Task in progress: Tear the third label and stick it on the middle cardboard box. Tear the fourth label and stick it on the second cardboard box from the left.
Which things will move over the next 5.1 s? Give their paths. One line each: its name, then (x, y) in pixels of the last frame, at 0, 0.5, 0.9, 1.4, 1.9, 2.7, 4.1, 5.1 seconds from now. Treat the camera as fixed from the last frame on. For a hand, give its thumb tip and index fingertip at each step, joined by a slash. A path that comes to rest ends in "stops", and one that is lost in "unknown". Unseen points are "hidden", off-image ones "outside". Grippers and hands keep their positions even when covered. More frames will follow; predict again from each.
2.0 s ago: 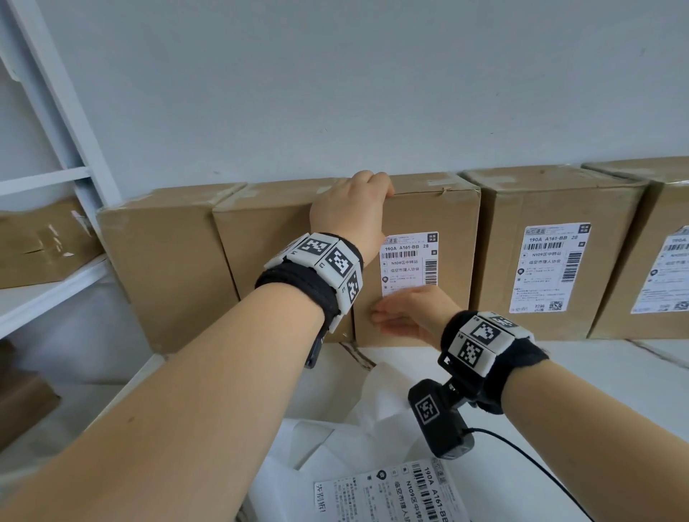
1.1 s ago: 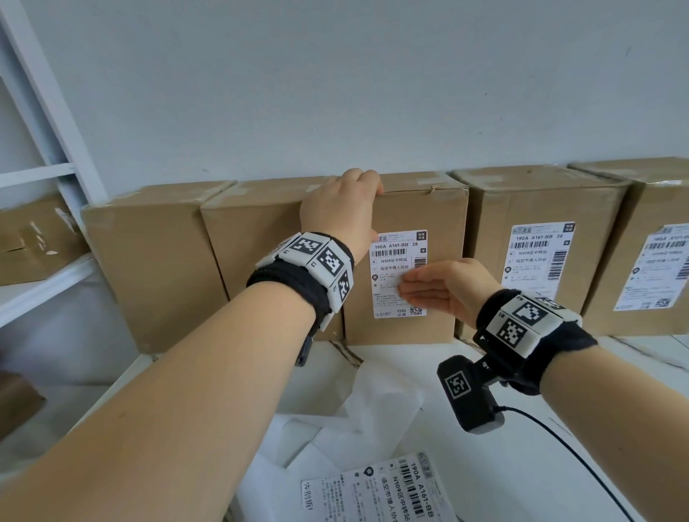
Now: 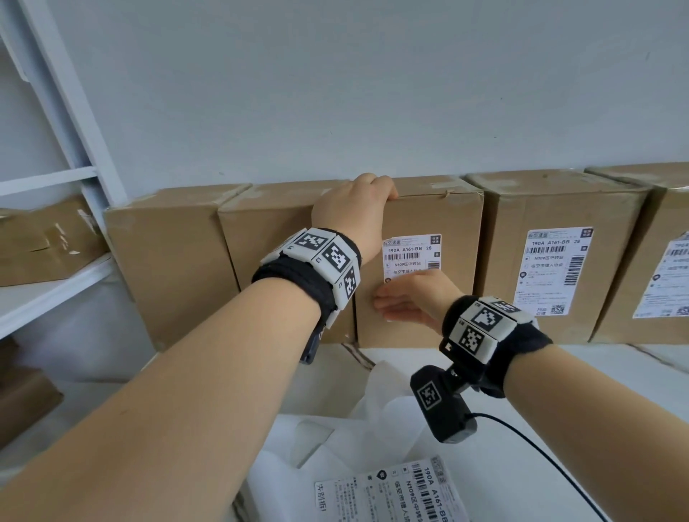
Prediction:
white printed shipping label: (388, 498) (388, 498) (388, 498) (388, 498) (388, 498) (404, 418) (429, 337) (357, 312)
white label backing paper strip: (342, 439) (342, 439) (342, 439) (342, 439) (342, 439) (316, 473) (349, 410) (326, 446)
left hand: (363, 220)/(392, 187) (379, 235)/(393, 194) (377, 233)/(390, 196) (404, 256)/(390, 174) (373, 429)/(361, 413) (363, 457)/(366, 402) (308, 359)/(341, 345) (338, 314)/(332, 313)
right hand: (384, 296)/(375, 295) (424, 304)/(419, 305) (427, 247)/(417, 248) (400, 356)/(409, 347) (431, 503)/(425, 441) (458, 384)/(453, 390) (483, 335)/(474, 339) (391, 367)/(385, 363)

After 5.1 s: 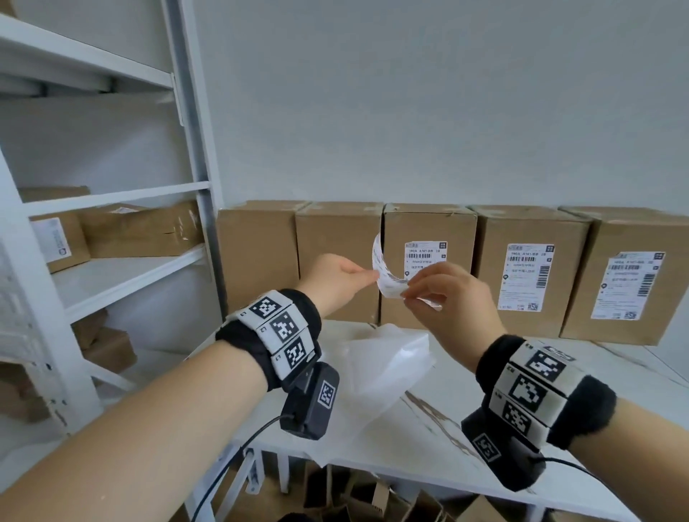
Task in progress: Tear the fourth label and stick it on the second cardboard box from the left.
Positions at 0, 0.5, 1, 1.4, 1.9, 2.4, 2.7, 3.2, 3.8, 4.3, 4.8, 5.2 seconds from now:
white printed shipping label: (388, 276) (363, 251) (350, 251) (330, 272) (329, 277) (330, 273) stops
left hand: (379, 266)/(374, 271) (341, 253)/(340, 258) (328, 251)/(327, 254) (323, 245)/(328, 199) (319, 242)/(329, 207) (305, 237)/(329, 208) (320, 246)/(328, 210) (316, 239)/(327, 210) (322, 243)/(327, 211) stops
right hand: (407, 296)/(404, 294) (397, 274)/(399, 272) (368, 255)/(376, 256) (343, 261)/(345, 266) (342, 267)/(347, 271) (345, 264)/(347, 268) (345, 263)/(346, 268) (346, 263)/(347, 268) (345, 260)/(346, 265) stops

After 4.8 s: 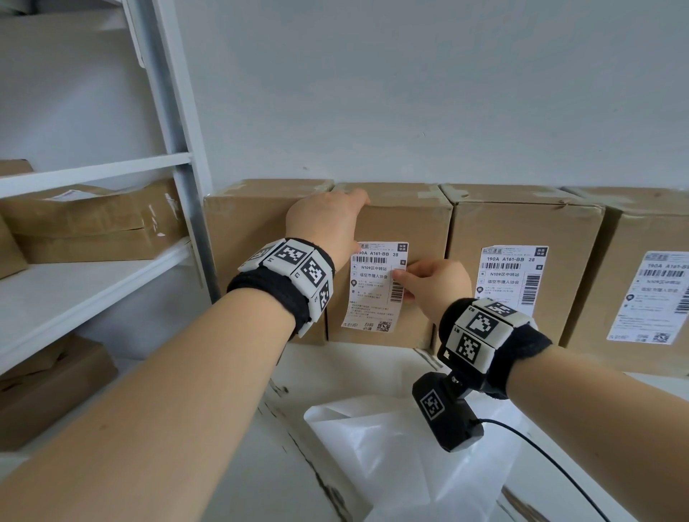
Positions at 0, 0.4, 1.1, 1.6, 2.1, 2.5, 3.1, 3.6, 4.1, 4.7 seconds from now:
left hand: (360, 239)/(364, 197) (358, 239)/(364, 197) (359, 234)/(364, 197) (349, 232)/(365, 200) (347, 228)/(366, 201) (347, 227)/(365, 198) (342, 219)/(367, 194) (340, 221)/(368, 196) (357, 236)/(367, 195) (346, 223)/(367, 194)
right hand: (394, 267)/(393, 274) (394, 266)/(394, 277) (402, 270)/(407, 292) (380, 246)/(369, 245) (384, 319)/(373, 319) (371, 237)/(362, 239) (352, 311)/(342, 314) (378, 249)/(366, 254) (392, 295)/(377, 302) (366, 261)/(359, 263)

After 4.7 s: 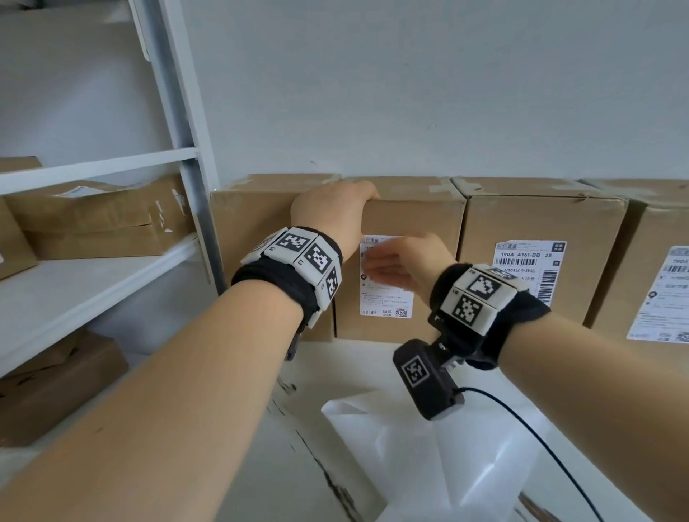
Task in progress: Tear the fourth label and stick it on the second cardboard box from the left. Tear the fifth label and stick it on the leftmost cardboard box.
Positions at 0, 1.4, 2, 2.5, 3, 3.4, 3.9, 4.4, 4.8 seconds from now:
white label backing paper strip: (433, 454) (433, 454) (433, 454) (433, 454) (433, 454) (433, 454) (433, 454) (456, 435) (472, 403)
left hand: (355, 218)/(377, 188) (345, 213)/(378, 184) (346, 221)/(379, 187) (370, 229)/(378, 185) (357, 222)/(377, 186) (366, 248)/(374, 177) (407, 445)/(376, 375) (381, 328)/(407, 320) (362, 295)/(395, 295)
right hand: (376, 257)/(369, 259) (369, 239)/(356, 242) (366, 255)/(354, 260) (404, 257)/(386, 263) (407, 308)/(397, 314) (441, 317)/(434, 322) (452, 442)/(440, 403) (538, 430)/(540, 345) (558, 371)/(553, 389)

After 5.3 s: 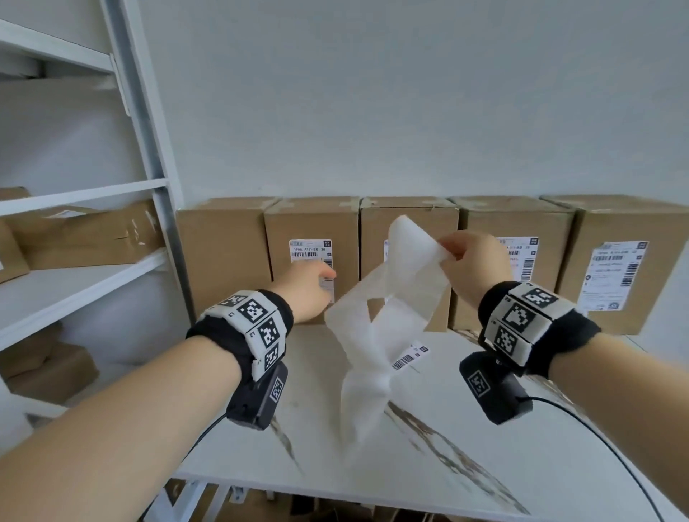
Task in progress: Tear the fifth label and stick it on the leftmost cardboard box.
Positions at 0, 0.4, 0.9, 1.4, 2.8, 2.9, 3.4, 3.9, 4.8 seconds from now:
white printed shipping label: (407, 354) (391, 338) (371, 319) (382, 332) (316, 267) (300, 264) (234, 279) (224, 277) (222, 274)
white label backing paper strip: (379, 328) (376, 374) (370, 382) (349, 365) (337, 297) stops
left hand: (327, 287)/(335, 271) (362, 288)/(329, 284) (353, 314)/(351, 291) (320, 312)/(325, 292) (299, 250)/(301, 268) (279, 245)/(287, 253) (199, 228)/(193, 204) (206, 270)/(202, 200) (203, 243)/(205, 208)
right hand: (452, 257)/(431, 244) (396, 311)/(374, 307) (372, 322)/(371, 316) (408, 293)/(400, 299) (334, 252)/(341, 249) (323, 264)/(323, 255) (256, 271)/(243, 264) (240, 271)/(231, 260) (244, 270)/(231, 262)

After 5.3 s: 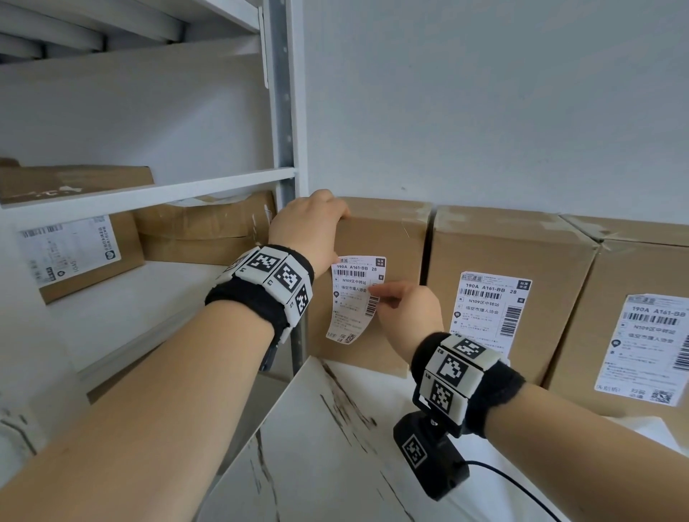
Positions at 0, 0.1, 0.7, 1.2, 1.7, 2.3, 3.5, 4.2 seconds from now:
left hand: (339, 253)/(346, 213) (338, 251)/(346, 213) (333, 235)/(345, 208) (327, 231)/(343, 211) stops
right hand: (388, 300)/(367, 285) (388, 299)/(367, 284) (391, 298)/(370, 282) (395, 305)/(380, 299) (370, 272)/(358, 265) (362, 330)/(351, 327) (353, 333)/(338, 331) (376, 276)/(361, 273)

